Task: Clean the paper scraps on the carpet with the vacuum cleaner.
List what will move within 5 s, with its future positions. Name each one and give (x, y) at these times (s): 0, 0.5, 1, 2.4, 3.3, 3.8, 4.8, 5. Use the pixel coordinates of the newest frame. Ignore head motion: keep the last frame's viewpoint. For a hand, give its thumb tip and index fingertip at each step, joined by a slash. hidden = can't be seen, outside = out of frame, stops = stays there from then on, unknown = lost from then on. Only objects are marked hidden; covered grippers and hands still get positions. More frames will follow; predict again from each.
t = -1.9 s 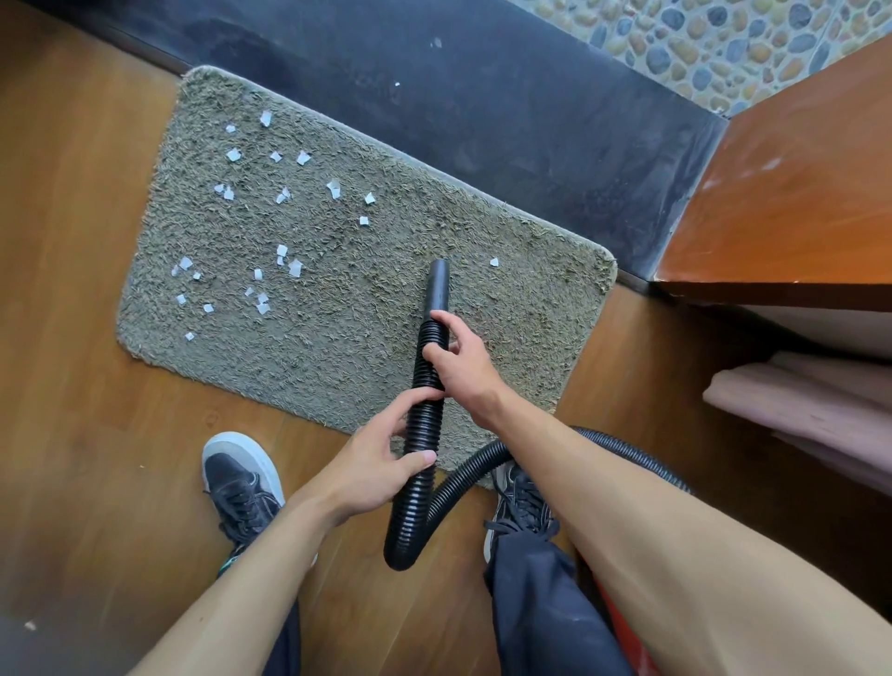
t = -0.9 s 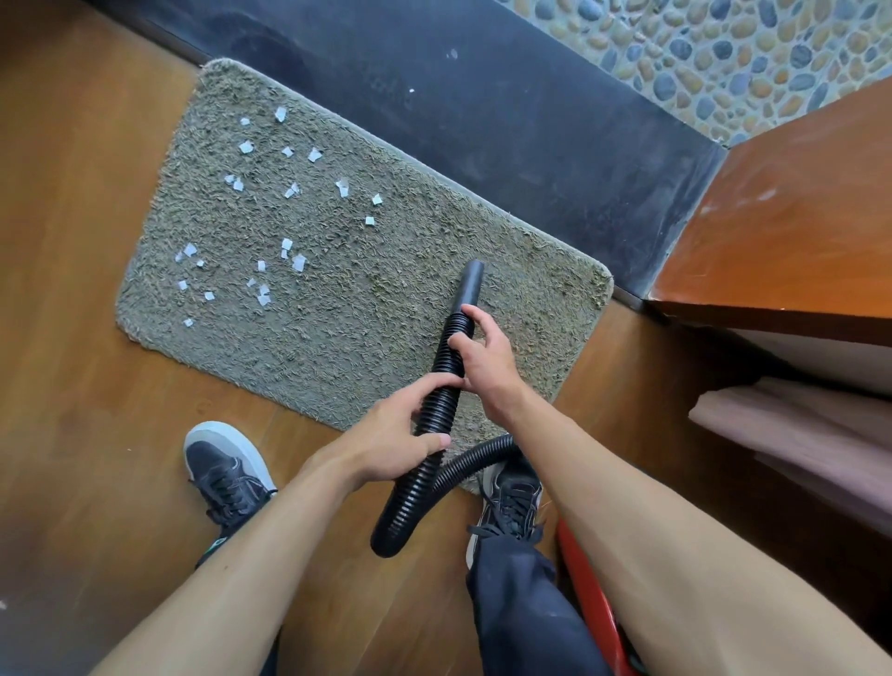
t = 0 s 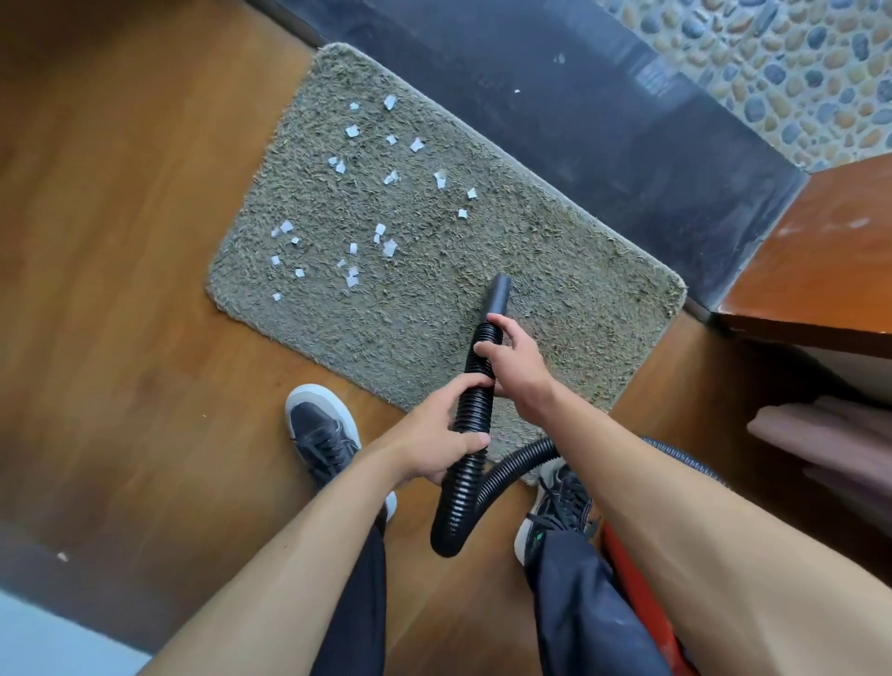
black ribbed vacuum hose: (472, 415) (371, 394) (346, 385) (375, 355) (457, 306) (421, 304) (386, 299) (373, 301)
left hand: (483, 432)/(498, 380) (368, 414)/(375, 357) (338, 403)/(345, 342) (378, 370)/(383, 308) (459, 317)/(477, 264) (427, 314)/(438, 258) (389, 313)/(393, 257) (377, 315)/(379, 258)
right hand: (479, 346)/(484, 314) (371, 327)/(373, 293) (347, 319)/(354, 288) (373, 287)/(372, 255) (466, 245)/(466, 216) (424, 239)/(422, 209) (373, 236)/(375, 207) (357, 239)/(360, 212)

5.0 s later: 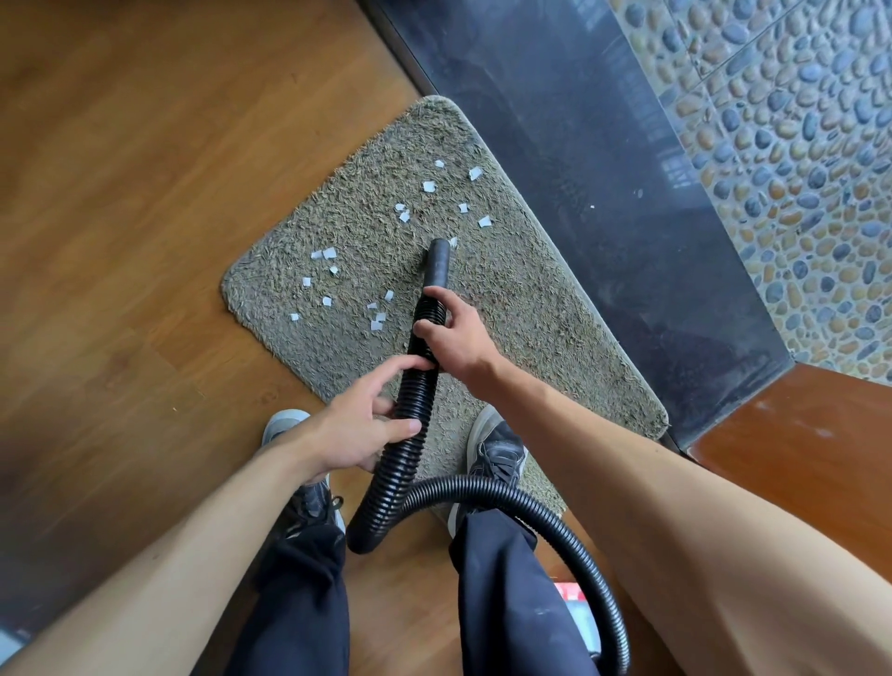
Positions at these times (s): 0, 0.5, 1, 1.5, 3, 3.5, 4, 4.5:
black ribbed vacuum hose: (414, 397) (462, 380) (447, 373) (439, 378) (432, 367) (427, 362) (445, 341) (443, 329)
left hand: (418, 421)/(438, 367) (465, 404)/(485, 352) (450, 397)/(469, 342) (447, 412)/(466, 337) (438, 397)/(452, 324) (431, 393)/(444, 320) (448, 373)/(460, 298) (446, 361)/(455, 287)
right hand: (415, 326)/(420, 289) (473, 314)/(472, 278) (453, 303)/(457, 268) (457, 305)/(457, 273) (450, 296)/(455, 262) (438, 288)/(438, 253) (454, 268)/(450, 233) (451, 260)/(452, 223)

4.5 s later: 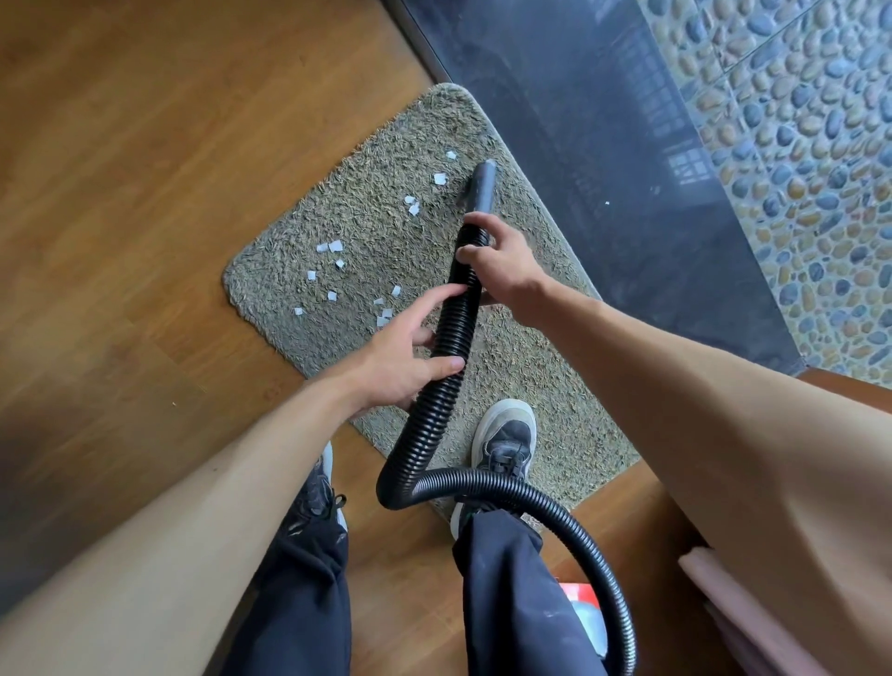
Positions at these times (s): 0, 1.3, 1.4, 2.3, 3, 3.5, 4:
black ribbed vacuum hose: (454, 329) (429, 365) (423, 368) (399, 380) (395, 364) (404, 350) (438, 317)
left hand: (458, 363)/(469, 286) (435, 397)/(446, 320) (428, 403)/(436, 323) (401, 418)/(408, 338) (398, 399)/(400, 319) (405, 387)/(406, 305) (437, 351)/(438, 274)
right hand: (464, 257)/(465, 218) (439, 286)/(437, 249) (431, 290)/(427, 253) (406, 301)/(407, 264) (403, 286)/(406, 246) (408, 271)/(406, 232) (443, 242)/(443, 203)

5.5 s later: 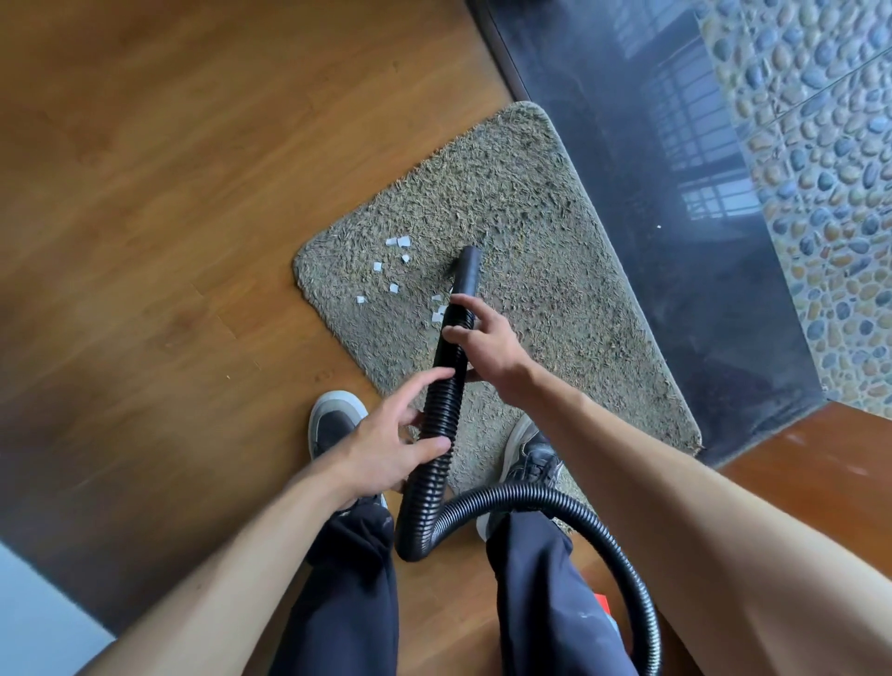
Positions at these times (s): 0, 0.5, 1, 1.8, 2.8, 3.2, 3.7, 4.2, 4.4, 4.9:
black ribbed vacuum hose: (442, 410) (424, 449) (419, 476) (402, 479) (370, 460) (345, 480) (358, 444) (383, 431) (393, 429) (367, 419)
left hand: (448, 439)/(460, 371) (429, 481)/(434, 409) (425, 509)/(429, 434) (407, 513)/(409, 439) (375, 492)/(362, 420) (354, 512)/(334, 440) (361, 476)/(347, 405) (385, 460)/(380, 391) (394, 461)/(390, 390) (370, 447)/(358, 378)
right hand: (450, 332)/(450, 297) (430, 366)/(431, 328) (427, 392)/(428, 354) (409, 395)/(409, 357) (367, 380)/(366, 338) (323, 400)/(324, 358) (351, 363)/(342, 324) (382, 352)/(374, 313) (396, 351)/(389, 313) (365, 336)/(360, 295)

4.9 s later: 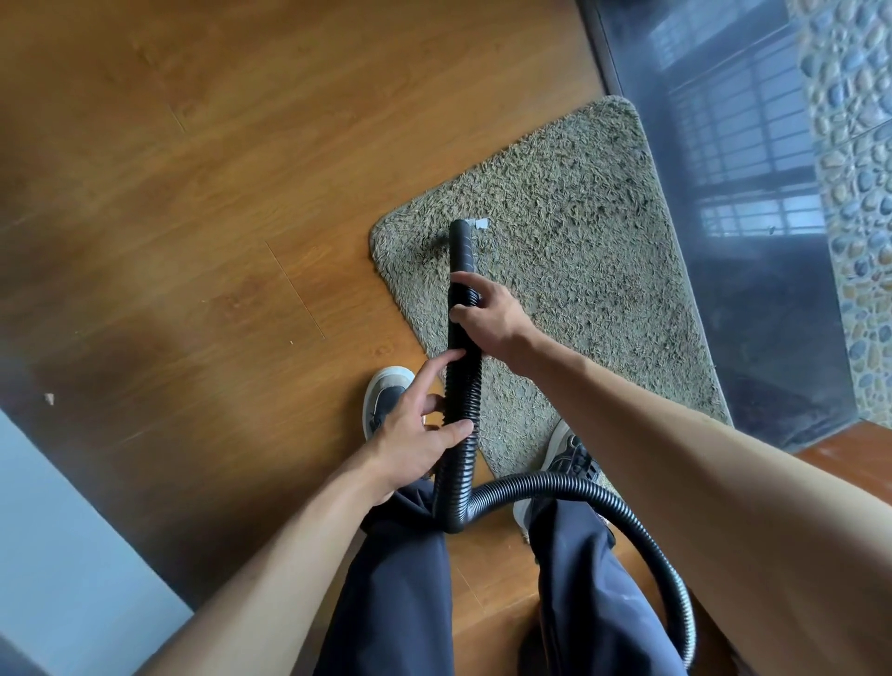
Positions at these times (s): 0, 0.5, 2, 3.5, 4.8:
black ribbed vacuum hose: (461, 392) (496, 379) (454, 400) (755, 571) outside
left hand: (470, 418)/(469, 348) (506, 406)/(511, 337) (467, 429)/(462, 360) (753, 623)/(858, 574) outside
right hand: (459, 311)/(452, 270) (498, 300)/(493, 264) (447, 323)/(438, 281) (808, 483)/(842, 458) outside

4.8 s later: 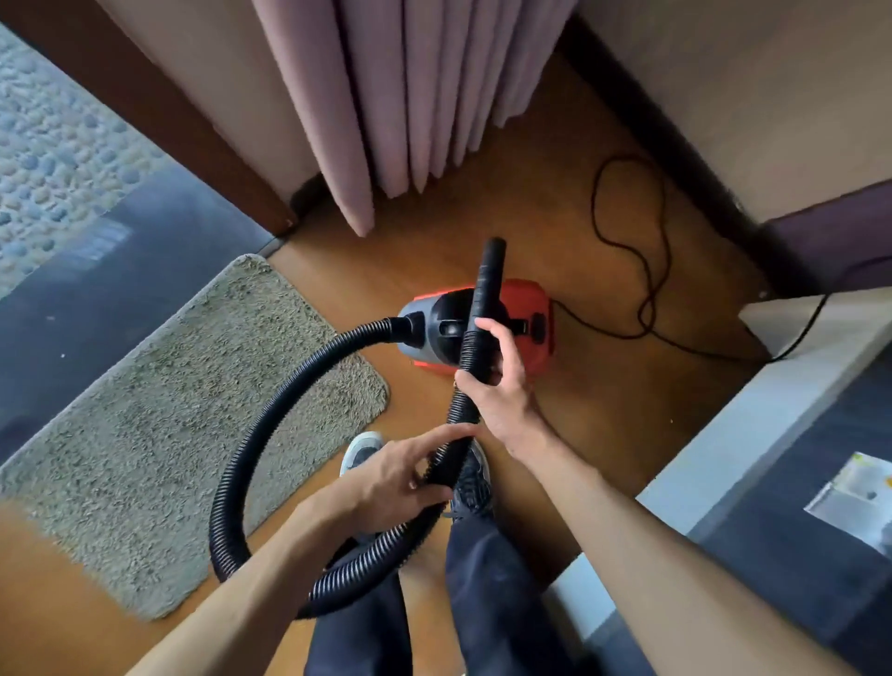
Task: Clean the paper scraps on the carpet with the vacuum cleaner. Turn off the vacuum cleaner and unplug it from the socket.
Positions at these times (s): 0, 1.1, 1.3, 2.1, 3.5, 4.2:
black ribbed vacuum hose: (443, 471) (423, 495) (423, 488) (427, 492) (397, 492) (382, 501)
left hand: (440, 487)/(475, 425) (459, 490)/(487, 464) (460, 480)/(487, 455) (461, 484)/(487, 460) (383, 500)/(427, 497) (374, 504)/(398, 458)
right hand: (461, 377)/(472, 330) (498, 451)/(513, 441) (499, 439)/(514, 427) (516, 356)/(539, 325) (457, 490)/(492, 482) (451, 506)/(479, 502)

